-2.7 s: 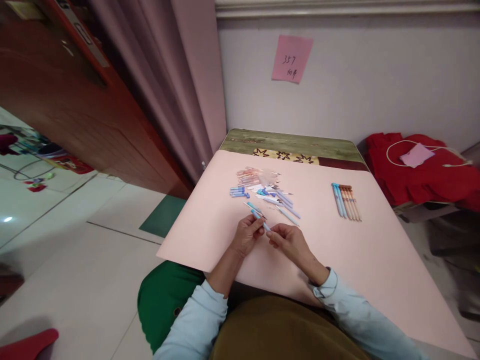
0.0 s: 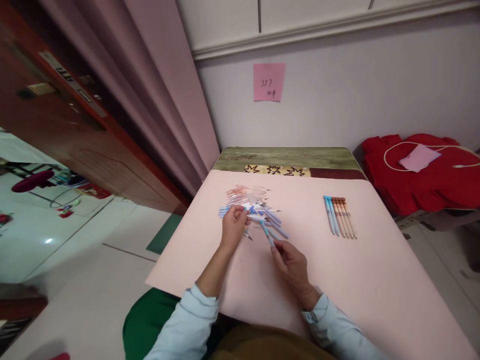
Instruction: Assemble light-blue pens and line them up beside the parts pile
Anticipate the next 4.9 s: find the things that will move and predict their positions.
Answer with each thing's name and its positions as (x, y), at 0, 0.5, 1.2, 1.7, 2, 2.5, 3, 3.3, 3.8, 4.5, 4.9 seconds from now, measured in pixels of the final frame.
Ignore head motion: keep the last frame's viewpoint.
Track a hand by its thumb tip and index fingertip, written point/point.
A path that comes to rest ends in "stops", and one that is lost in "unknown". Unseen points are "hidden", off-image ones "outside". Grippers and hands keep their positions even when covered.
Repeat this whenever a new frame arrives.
light-blue pen: (269, 237) (267, 236) (267, 237) (263, 238) (278, 231) (326, 205) (321, 207) (322, 206) (325, 215) stops
left hand: (248, 210)/(246, 208) (248, 216)/(251, 214) (254, 222)/(255, 215) (258, 230)/(254, 224) (260, 238)/(256, 223) (240, 243)/(240, 237) stops
right hand: (275, 250)/(272, 246) (276, 249)/(272, 243) (276, 250)/(272, 244) (272, 251)/(272, 247) (285, 246)/(285, 242) (328, 220)/(330, 221) (325, 220)/(329, 221) (325, 218)/(328, 220) (317, 214)/(321, 216) (284, 218)/(285, 220) (284, 218)/(286, 219)

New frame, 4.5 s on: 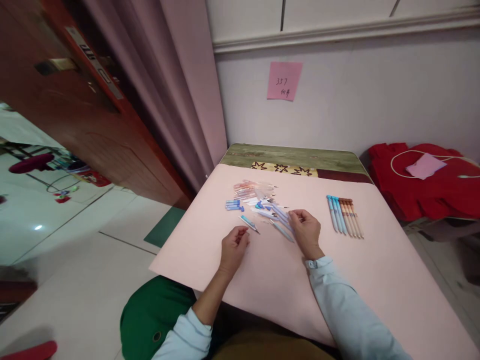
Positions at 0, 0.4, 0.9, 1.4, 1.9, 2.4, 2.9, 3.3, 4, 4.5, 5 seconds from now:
short light-blue pen section: (247, 222) (247, 222) (247, 222) (248, 222) (243, 225) (236, 226) (235, 224) (235, 224) (235, 223) (236, 225) (240, 227)
left hand: (248, 234)/(248, 230) (248, 235)/(248, 231) (241, 233)/(239, 227) (242, 233)/(240, 228) (243, 228)/(243, 224) (233, 224)/(237, 225) (237, 227)/(238, 223) (236, 226)/(237, 224) (236, 226)/(238, 224) (239, 228)/(240, 225) (242, 229)/(243, 227)
right hand: (293, 212)/(292, 215) (293, 212)/(293, 215) (281, 223)/(281, 223) (254, 226)/(256, 226) (252, 230)/(253, 229) (300, 206)/(298, 205) (288, 214)/(287, 214) (279, 224)/(281, 226) (277, 226)/(275, 225) (276, 222)/(276, 223) (257, 233)/(258, 233)

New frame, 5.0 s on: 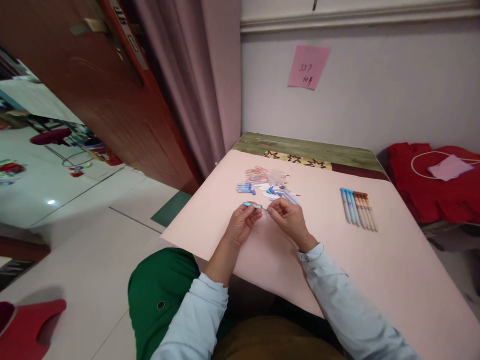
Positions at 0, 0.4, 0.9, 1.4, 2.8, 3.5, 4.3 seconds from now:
short light-blue pen section: (251, 205) (253, 207) (253, 206) (253, 206) (261, 208) (259, 212) (264, 208)
left hand: (254, 206)/(255, 205) (257, 208)/(257, 206) (256, 207)/(256, 205) (257, 207)/(256, 205) (258, 211)/(258, 209) (257, 211)/(258, 214) (261, 214)/(262, 211)
right hand: (270, 209)/(270, 210) (269, 212)/(268, 213) (264, 212)/(264, 212) (266, 210)/(265, 212) (271, 207)/(267, 206) (260, 215)/(260, 211) (265, 212)/(268, 203)

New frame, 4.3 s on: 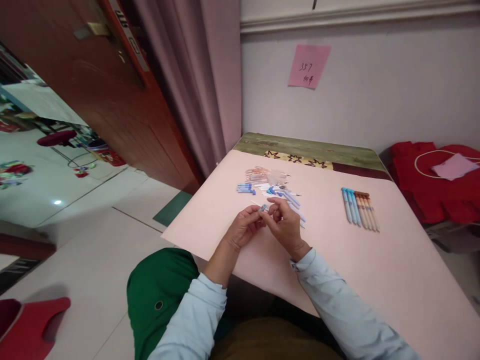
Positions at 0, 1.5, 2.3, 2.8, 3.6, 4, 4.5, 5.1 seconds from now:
short light-blue pen section: (263, 208) (267, 209) (267, 211) (260, 209) (256, 210) (266, 213) (251, 208) (262, 208)
left hand: (260, 214)/(261, 211) (261, 213)/(261, 212) (265, 215)/(265, 212) (261, 213)/(257, 207) (258, 209)/(253, 206) (269, 216)/(267, 213) (252, 206)/(252, 206) (265, 212)/(261, 212)
right hand: (264, 213)/(267, 203) (273, 204)/(277, 203) (269, 206)/(276, 202) (267, 207)/(267, 210) (263, 212)/(262, 216) (271, 203)/(273, 209) (270, 207)/(269, 209) (274, 205)/(269, 199)

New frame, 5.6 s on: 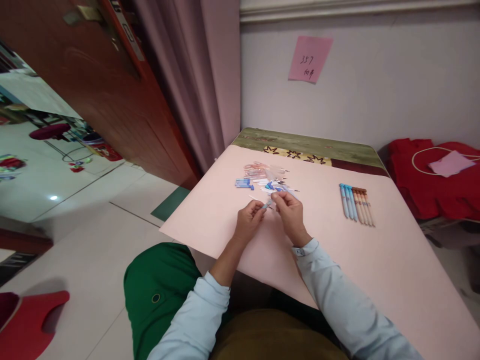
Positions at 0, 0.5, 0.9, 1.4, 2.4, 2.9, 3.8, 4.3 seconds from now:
short light-blue pen section: (266, 205) (259, 203) (260, 204) (257, 203) (262, 203) stops
left hand: (267, 209)/(265, 210) (261, 205)/(258, 205) (262, 207)/(260, 207) (258, 205)/(257, 205) (265, 211)/(258, 203) (265, 203)/(261, 201) stops
right hand: (276, 195)/(274, 198) (272, 201)/(274, 204) (266, 203)/(275, 213) (262, 210)/(271, 217) (268, 200)/(268, 201) (273, 195)/(269, 195) (275, 196)/(271, 194) (279, 194)/(274, 186)

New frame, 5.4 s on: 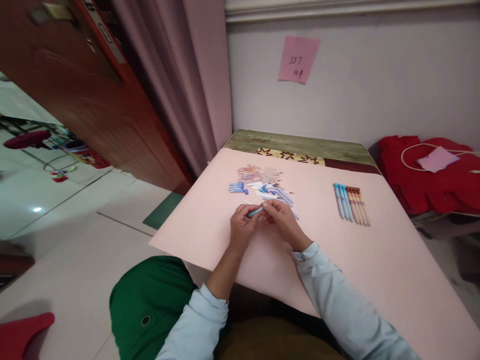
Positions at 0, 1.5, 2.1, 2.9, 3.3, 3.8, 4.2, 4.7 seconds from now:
short light-blue pen section: (256, 212) (262, 214) (239, 207) (249, 210) (261, 213) (237, 204) (241, 205) (248, 205)
left hand: (261, 214)/(260, 208) (263, 217)/(263, 211) (245, 207)/(238, 206) (255, 211)/(251, 206) (262, 215)/(262, 208) (242, 206)/(238, 202) (244, 206)/(240, 203) (251, 209)/(249, 205)
right hand: (264, 203)/(262, 208) (272, 199)/(273, 201) (270, 201)/(272, 200) (268, 201)/(270, 207) (263, 206)/(267, 210) (254, 214)/(252, 213) (263, 214)/(264, 216) (276, 219)/(274, 217)

